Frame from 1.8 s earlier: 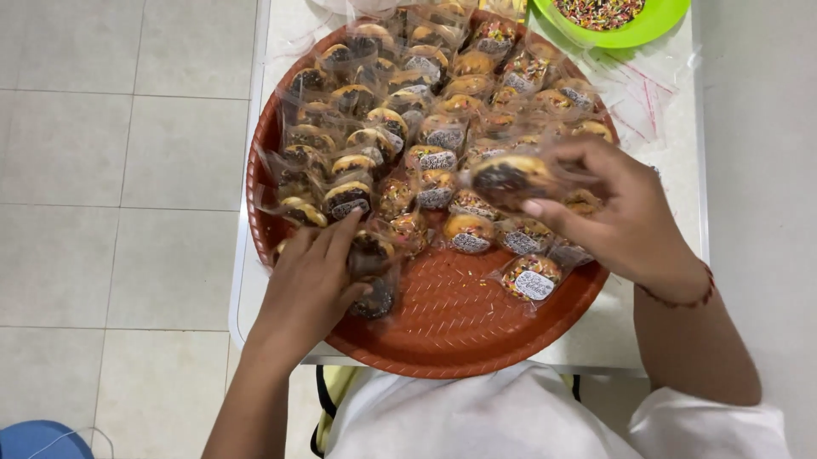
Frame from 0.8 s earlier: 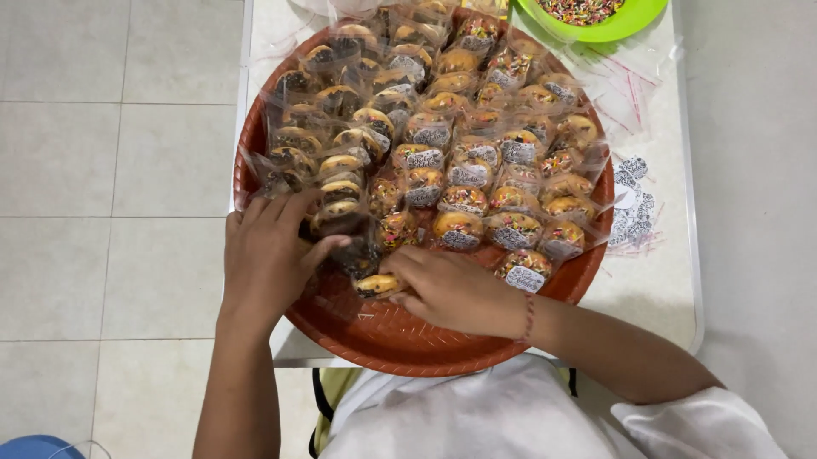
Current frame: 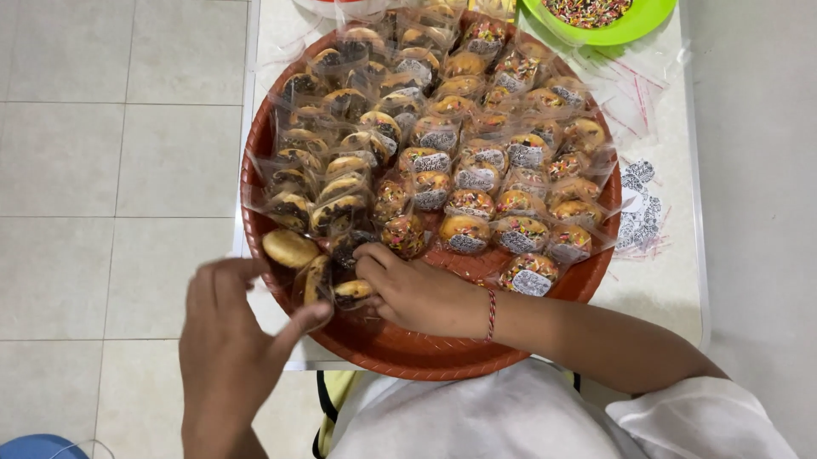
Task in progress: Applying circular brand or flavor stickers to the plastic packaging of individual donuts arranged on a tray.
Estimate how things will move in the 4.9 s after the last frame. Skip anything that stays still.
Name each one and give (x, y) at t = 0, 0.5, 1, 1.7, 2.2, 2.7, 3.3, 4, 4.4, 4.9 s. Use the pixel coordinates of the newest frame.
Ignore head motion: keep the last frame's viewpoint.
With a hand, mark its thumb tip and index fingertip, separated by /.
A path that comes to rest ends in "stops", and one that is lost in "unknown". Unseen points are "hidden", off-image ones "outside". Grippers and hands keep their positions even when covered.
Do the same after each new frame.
bagged chocolate donut: (354, 293) (364, 300) (366, 293) (360, 299) (377, 287) (440, 267) (515, 177) (505, 173) (503, 178) (498, 180)
bagged donut with pale golden base: (290, 247) (287, 248) (294, 223) (285, 222) stops
bagged chocolate donut: (314, 282) (311, 274) (317, 246) (308, 274) (313, 255) (296, 261) stops
left hand: (328, 307)/(261, 268) (284, 291)/(292, 283) (285, 239)/(286, 220) (281, 264)/(298, 258) (277, 254)/(293, 234) (424, 293)/(381, 228) (516, 201)/(515, 167) (503, 197)/(503, 168) stops
right hand: (379, 305)/(370, 286) (392, 314)/(387, 301) (383, 305)/(378, 290) (379, 311)/(376, 292) (395, 300)/(395, 285) (461, 290)/(453, 252) (691, 178)/(683, 168) (616, 209)/(616, 189) (618, 202)/(614, 193) (634, 195)/(624, 195)

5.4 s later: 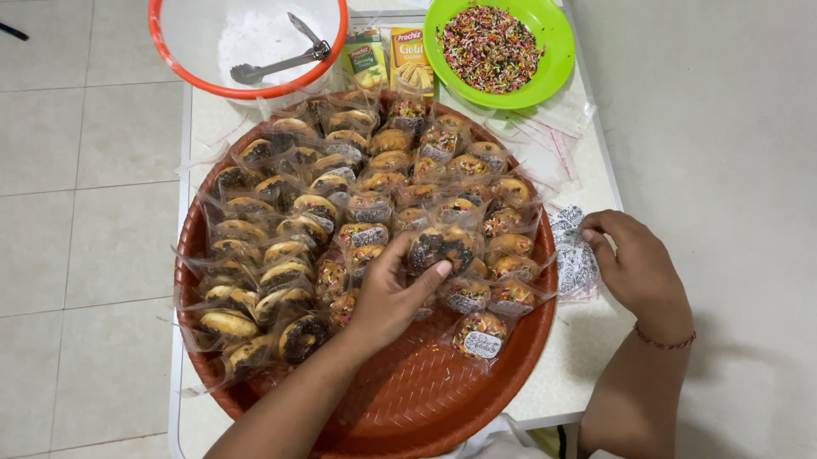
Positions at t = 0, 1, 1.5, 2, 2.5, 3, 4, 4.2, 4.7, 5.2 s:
bagged chocolate donut: (444, 250) (447, 253) (444, 255) (440, 251) (442, 252) (439, 250) (449, 253) (451, 256) (457, 264) (457, 265)
round black-and-white brand sticker: (571, 219) (572, 218) (609, 209) (611, 214) (583, 185) (569, 164) (518, 200) (509, 201) (501, 228) (489, 252)
left hand: (444, 266)/(441, 240) (449, 269)/(445, 242) (446, 270)/(445, 247) (445, 268)/(441, 237) (446, 271)/(441, 242) (448, 268)/(438, 234) (453, 278)/(445, 243) (456, 278)/(448, 246) (465, 289)/(458, 253) (466, 292)/(459, 250)
right hand: (592, 234)/(581, 236) (587, 226)/(578, 222) (626, 202)/(624, 198) (634, 203)/(635, 195) (609, 188)/(565, 164) (593, 181)/(557, 176) (541, 196)/(521, 182) (531, 203)/(517, 189) (528, 223)/(501, 212) (520, 248)/(507, 238)

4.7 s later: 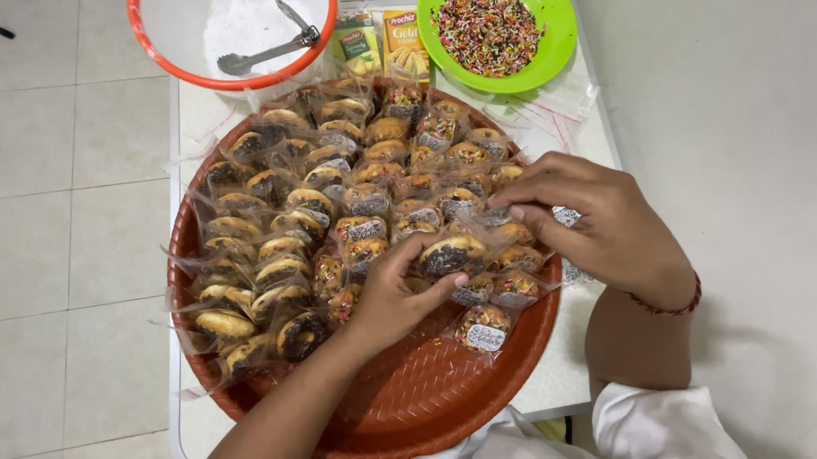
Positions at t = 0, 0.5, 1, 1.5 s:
round black-and-white brand sticker: (495, 215) (483, 241) (467, 254) (458, 260)
right hand: (522, 209)/(495, 199) (515, 236)/(501, 226) (511, 239)/(480, 235) (525, 251)/(475, 247)

